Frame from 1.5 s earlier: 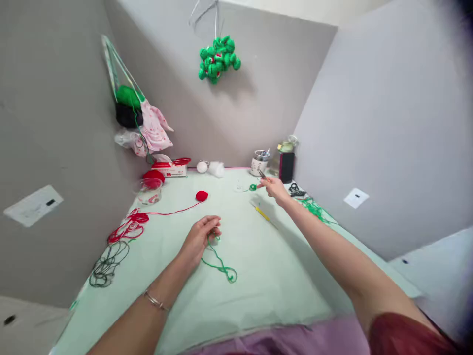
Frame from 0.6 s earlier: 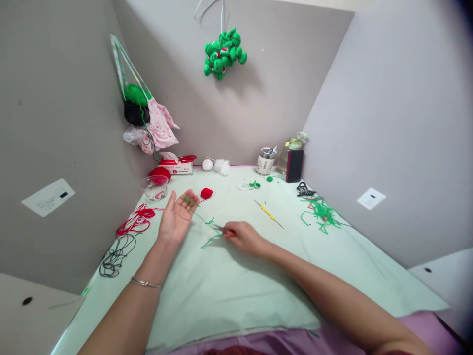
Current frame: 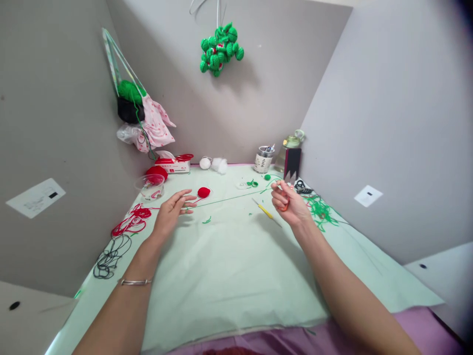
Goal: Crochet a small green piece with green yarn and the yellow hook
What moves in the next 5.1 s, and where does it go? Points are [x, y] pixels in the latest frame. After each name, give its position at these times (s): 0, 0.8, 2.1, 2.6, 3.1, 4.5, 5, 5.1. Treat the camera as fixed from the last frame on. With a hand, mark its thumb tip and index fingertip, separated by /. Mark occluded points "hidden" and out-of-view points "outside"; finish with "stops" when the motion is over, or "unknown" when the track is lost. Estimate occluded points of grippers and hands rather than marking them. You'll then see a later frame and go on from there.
orange thread snips: [282, 200] [257, 197] [235, 206] [247, 208] [243, 216] [245, 218] [239, 219] [243, 220]
large green yarn ball: [129, 92] [129, 92] [129, 92] [129, 92] [135, 91] [177, 127] [205, 201] [206, 203]
loose green yarn strand: [238, 196] [260, 227] [231, 227] [186, 190] stops
left hand: [189, 195]/[190, 190] [213, 213]/[211, 217] [228, 225]/[220, 223] [180, 156]/[178, 153] [144, 77]/[133, 69] [161, 113]/[173, 114] [198, 197]/[204, 187] [199, 199]/[204, 190]
right hand: [278, 180]/[278, 186] [244, 205]/[249, 209] [222, 216]/[228, 222] [237, 216]/[239, 220] [237, 224]/[239, 230] [244, 221]/[243, 218] [237, 225]/[237, 217] [240, 226]/[240, 219]

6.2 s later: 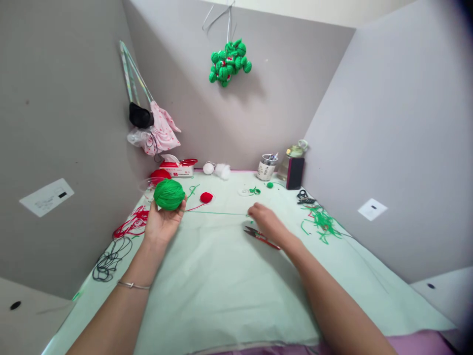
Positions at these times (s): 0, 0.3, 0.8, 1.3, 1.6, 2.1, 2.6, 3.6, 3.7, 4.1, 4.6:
large green yarn ball: [169, 195] [180, 199] [200, 211] [204, 214] [205, 216] [215, 221] [229, 225] [230, 223] [232, 219] [223, 190] [206, 181]
left hand: [159, 195]/[170, 188] [169, 198]/[177, 189] [190, 205]/[197, 199] [194, 206]/[202, 201] [196, 208]/[203, 202] [205, 211]/[212, 208] [219, 215]/[218, 216] [207, 209]/[210, 207] [200, 205]/[204, 203] [207, 208]/[207, 205] [212, 245]/[207, 243]
right hand: [255, 217]/[249, 222] [292, 204]/[286, 201] [259, 216]/[260, 211] [256, 226]/[260, 228] [283, 203]/[286, 197] [288, 199]/[290, 193] [226, 235]/[225, 209] [231, 223]/[227, 212] [234, 215]/[230, 214] [237, 184]/[235, 186] [245, 214]/[246, 219]

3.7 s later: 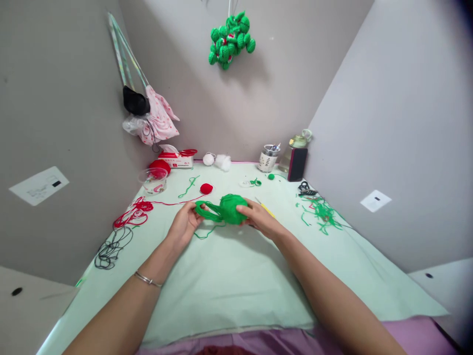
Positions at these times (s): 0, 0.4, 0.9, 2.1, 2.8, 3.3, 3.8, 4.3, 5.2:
yellow crochet hook: [268, 210] hidden hidden [252, 206] [259, 209] [257, 205] [258, 205] [255, 204] [268, 211]
large green yarn ball: [233, 209] [224, 180] [201, 171] stops
left hand: [200, 195]/[204, 194] [207, 198]/[207, 195] [213, 235]/[207, 233] [232, 216]/[229, 220] [235, 217]/[230, 226] [233, 217]/[227, 223] [232, 215]/[225, 222] [229, 213]/[222, 220] [223, 203]/[226, 215]
right hand: [234, 206]/[231, 205] [237, 174]/[235, 177] [246, 205]/[247, 209] [248, 202]/[248, 206] [246, 211]/[244, 213] [265, 196]/[261, 199] [272, 192]/[271, 200] [276, 190]/[271, 196] [262, 218]/[256, 224]

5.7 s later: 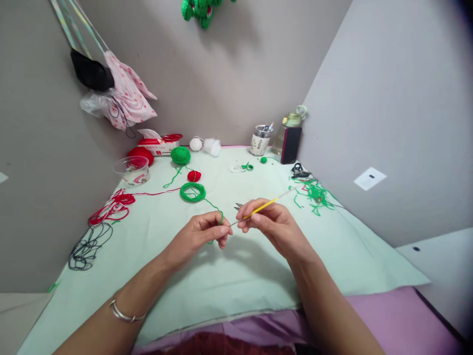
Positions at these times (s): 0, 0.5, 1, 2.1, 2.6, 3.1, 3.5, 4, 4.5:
yellow crochet hook: [260, 209] [228, 237] [267, 225] [263, 229] [265, 230] [270, 243] [268, 244] [261, 238] [262, 234]
left hand: [232, 226]/[228, 236] [208, 191]/[214, 199] [214, 217]/[214, 229] [231, 237]/[226, 246] unknown
right hand: [252, 213]/[245, 217] [213, 237]/[213, 249] [250, 224]/[244, 235] [243, 231]/[244, 239] [243, 228]/[244, 236] [241, 239]/[240, 243] [237, 238]/[235, 236] [233, 245]/[232, 245] [236, 241]/[240, 242]

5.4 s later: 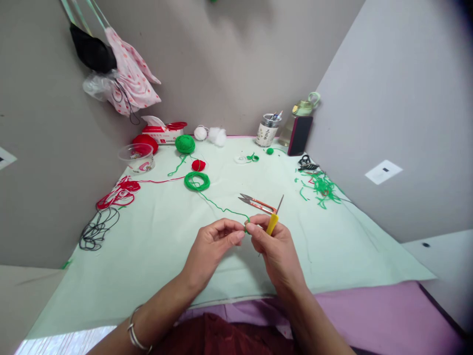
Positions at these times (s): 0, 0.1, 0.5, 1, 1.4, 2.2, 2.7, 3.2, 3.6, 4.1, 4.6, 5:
yellow crochet hook: [272, 225] [271, 227] [267, 224] [286, 240] [275, 271] [277, 222] [279, 227] [289, 227] [299, 230] [297, 229] [278, 273] [286, 229]
small green crochet piece: hidden hidden [244, 232] [235, 226] [238, 230] [240, 241] [248, 240] [254, 246] [253, 234] [250, 234] [236, 231] [241, 231]
left hand: [248, 232]/[245, 233] [250, 233]/[246, 235] [246, 230]/[241, 235] [235, 224]/[231, 230] [242, 230]/[239, 236] [243, 239]/[236, 245] [243, 242]/[227, 247] [212, 192]/[228, 245] [259, 237]/[260, 212] [252, 225]/[257, 215] [256, 231]/[251, 210] [251, 231]/[245, 206]
right hand: [243, 223]/[247, 227] [242, 223]/[245, 227] [258, 210]/[246, 222] [262, 228]/[253, 231] [250, 244]/[241, 238] [265, 222]/[255, 232] [262, 226]/[253, 231] [272, 226]/[261, 233] [275, 224]/[265, 228] [273, 224]/[262, 228] [255, 239]/[246, 231] [257, 223]/[247, 224]

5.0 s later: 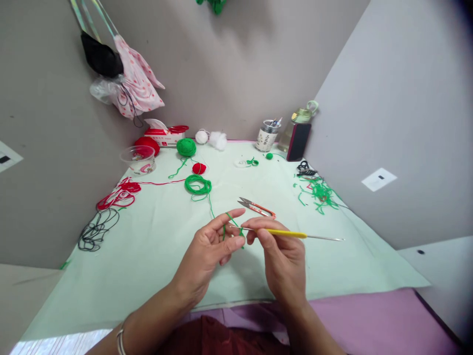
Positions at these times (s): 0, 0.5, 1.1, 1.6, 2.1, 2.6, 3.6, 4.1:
yellow crochet hook: [285, 233] [265, 269] [282, 224] [285, 259] [280, 252] [281, 223] [282, 241] [280, 237]
small green crochet piece: [241, 234] [231, 233] [238, 235] stops
left hand: [251, 234]/[246, 210] [245, 230]/[245, 216] [242, 231]/[243, 212] [243, 232]/[242, 214] [241, 231]/[243, 216] [242, 231]/[243, 215] [244, 230]/[241, 216] [245, 234]/[243, 214]
right hand: [257, 226]/[247, 227] [249, 237]/[237, 233] [264, 224]/[250, 228] [254, 239]/[240, 236] [253, 235]/[241, 232] [263, 224]/[250, 228] [250, 234]/[238, 231] [256, 228]/[244, 229]

